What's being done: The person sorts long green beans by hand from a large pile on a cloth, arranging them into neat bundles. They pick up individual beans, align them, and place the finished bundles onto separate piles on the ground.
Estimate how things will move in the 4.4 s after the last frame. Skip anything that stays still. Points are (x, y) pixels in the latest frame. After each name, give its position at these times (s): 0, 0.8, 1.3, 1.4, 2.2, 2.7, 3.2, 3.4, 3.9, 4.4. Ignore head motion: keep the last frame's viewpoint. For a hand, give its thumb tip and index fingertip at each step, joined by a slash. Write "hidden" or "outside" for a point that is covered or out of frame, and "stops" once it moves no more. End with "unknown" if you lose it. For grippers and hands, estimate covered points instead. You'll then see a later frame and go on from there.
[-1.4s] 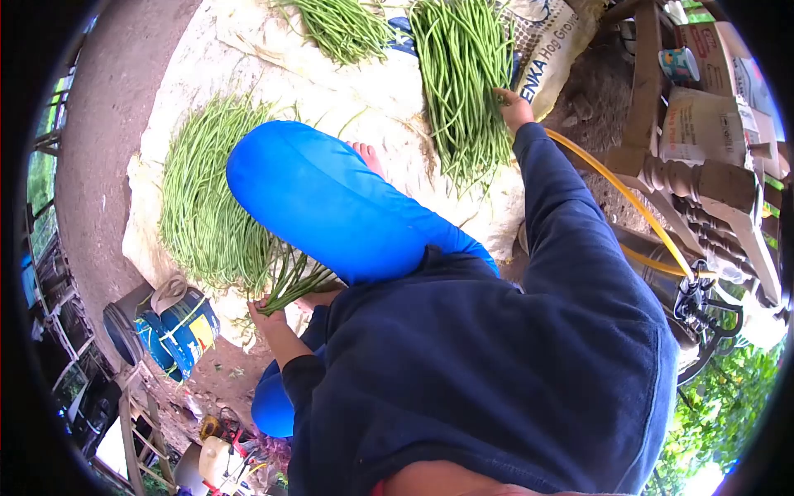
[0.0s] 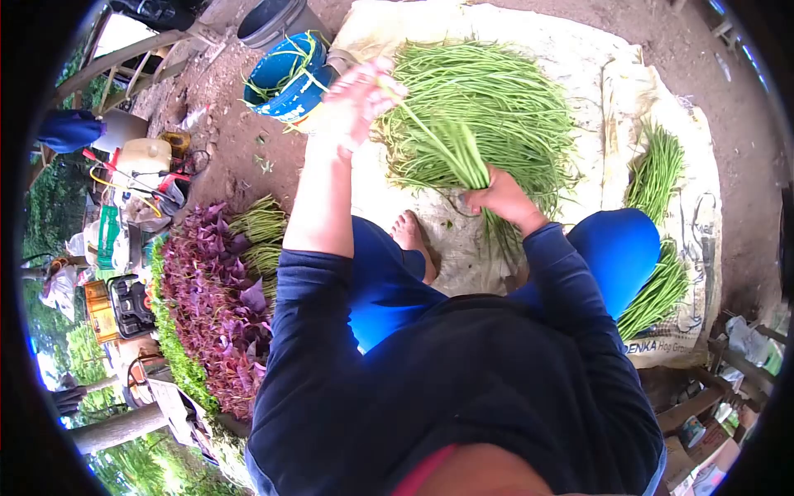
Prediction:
bunch of long green beans: (474, 176) (503, 148) (514, 149) (511, 150) (497, 159) (501, 158) (504, 162) (505, 162) (512, 166) (498, 149)
left hand: (361, 66)/(377, 66) (472, 103)/(474, 103) (466, 99)/(463, 85) (468, 105)/(467, 90) (456, 87)/(463, 112) (500, 115)/(499, 122) (505, 120)/(505, 134) (503, 121)/(506, 135) (522, 143)/(515, 142) (501, 97)/(499, 115)
right hand: (466, 198)/(463, 181) (489, 155)/(484, 151) (505, 154)/(494, 148) (498, 157)/(489, 153) (513, 139)/(499, 138) (514, 143)/(512, 137) (518, 140)/(510, 135) (517, 140)/(508, 138) (532, 135)/(522, 127) (497, 154)/(493, 153)

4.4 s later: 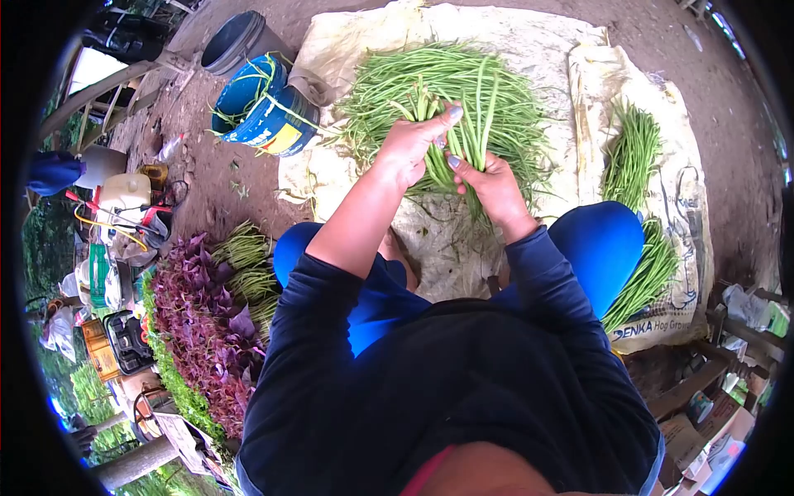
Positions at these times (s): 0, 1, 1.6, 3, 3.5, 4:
bunch of long green beans: (454, 155) (442, 171) (429, 166) (361, 149) (398, 166) (434, 183)
left hand: (450, 102)/(452, 120) (452, 117)/(457, 124) (437, 113)/(434, 115) (234, 87)/(244, 85) (288, 131)/(292, 128) (337, 167)/(339, 163)
right hand: (454, 160)/(451, 159) (484, 142)/(477, 150) (460, 158)/(463, 148) (418, 209)/(412, 203) (472, 203)/(461, 189) (524, 208)/(514, 198)

